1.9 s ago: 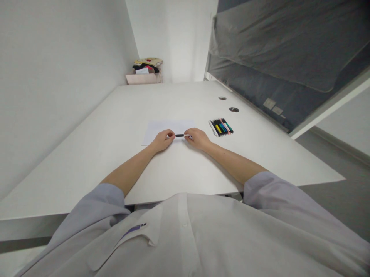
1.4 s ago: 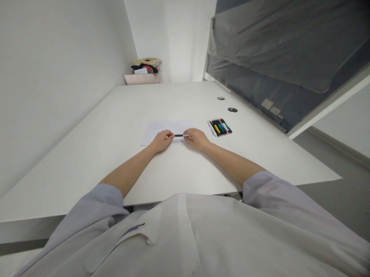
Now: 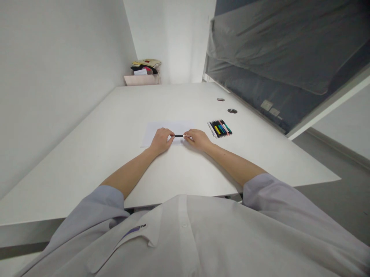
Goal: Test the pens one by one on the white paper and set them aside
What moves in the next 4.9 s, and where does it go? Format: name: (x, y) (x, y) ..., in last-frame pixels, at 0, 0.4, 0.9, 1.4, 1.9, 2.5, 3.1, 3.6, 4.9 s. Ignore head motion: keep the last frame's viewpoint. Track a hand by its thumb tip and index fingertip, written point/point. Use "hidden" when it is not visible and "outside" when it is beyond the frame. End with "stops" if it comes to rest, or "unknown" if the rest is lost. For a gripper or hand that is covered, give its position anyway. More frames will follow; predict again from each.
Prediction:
white pen with black grip: (184, 136) (171, 135) (173, 136) (192, 130) (196, 127) (195, 128) (198, 129) (188, 134) (180, 138)
right hand: (185, 138)/(183, 136) (193, 123)/(189, 127) (196, 119)/(191, 125) (182, 132)/(181, 136) (187, 133)/(188, 136) (187, 134)/(188, 136) (188, 130)/(189, 131) (184, 128)/(182, 134) (186, 142)/(185, 143)

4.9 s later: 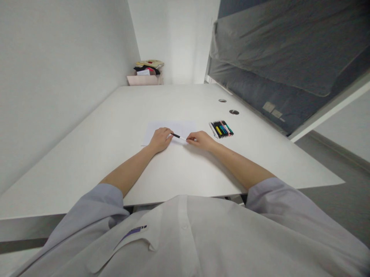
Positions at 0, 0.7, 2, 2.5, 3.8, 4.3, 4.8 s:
white pen with black grip: (181, 138) (205, 131) (213, 129) stops
left hand: (172, 135)/(173, 135) (169, 135)/(169, 130) (168, 136)/(168, 135) (168, 136)/(168, 135) (161, 141)/(157, 134) (164, 143)/(158, 133) unknown
right hand: (187, 142)/(186, 143) (207, 132)/(208, 133) (213, 132)/(214, 132) (214, 131)/(215, 131) (190, 139)/(193, 129) stops

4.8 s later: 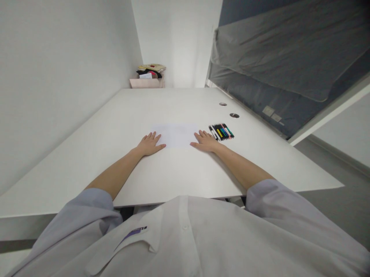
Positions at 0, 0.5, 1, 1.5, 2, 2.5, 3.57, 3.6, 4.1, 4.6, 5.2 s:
bunch of assorted pens: (222, 132) (222, 132) (222, 132) (222, 132) (222, 132) (222, 132) (220, 131) (220, 131) (218, 131) (214, 131) (206, 131)
right hand: (190, 144)/(194, 134) (190, 144)/(194, 134) (190, 144)/(193, 134) (190, 144)/(194, 134) (191, 143)/(194, 134) (193, 142)/(194, 137) (212, 135)/(221, 126) (212, 135)/(220, 126) (215, 136)/(220, 129) (213, 137)/(218, 130) (204, 133)/(205, 129)

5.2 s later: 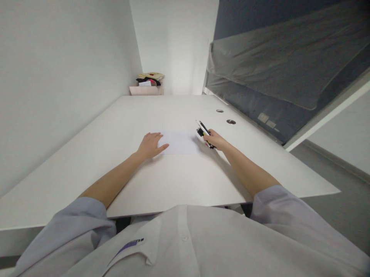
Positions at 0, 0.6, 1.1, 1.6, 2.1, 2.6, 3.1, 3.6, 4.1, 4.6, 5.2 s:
bunch of assorted pens: (205, 135) (171, 136) (168, 137) (132, 141) (130, 142) (130, 142) (130, 143) (128, 142) stops
left hand: (168, 145)/(164, 136) (173, 127)/(175, 129) (172, 128)/(171, 130) (141, 139)/(135, 139) (140, 139)/(130, 135) (142, 138)/(127, 134) (142, 139)/(130, 133) (141, 137)/(130, 131) (163, 144)/(160, 136) stops
right hand: (203, 138)/(203, 134) (169, 146)/(171, 125) (162, 146)/(165, 132) (192, 146)/(194, 136) (198, 145)/(197, 139) (198, 145)/(196, 139) (198, 145)/(196, 139) (196, 146)/(194, 139) (196, 145)/(194, 139) (194, 145)/(198, 137) (194, 146)/(198, 137)

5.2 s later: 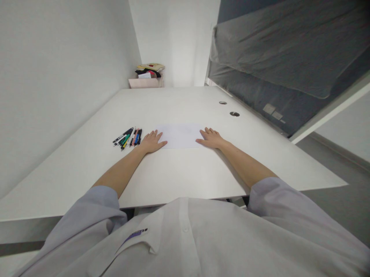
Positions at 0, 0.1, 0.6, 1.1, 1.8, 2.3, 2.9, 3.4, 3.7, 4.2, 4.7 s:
black pen: (140, 137) (140, 137) (140, 137) (140, 137) (140, 137) (141, 134) (143, 135) (155, 128) (166, 130) (179, 131) (180, 132)

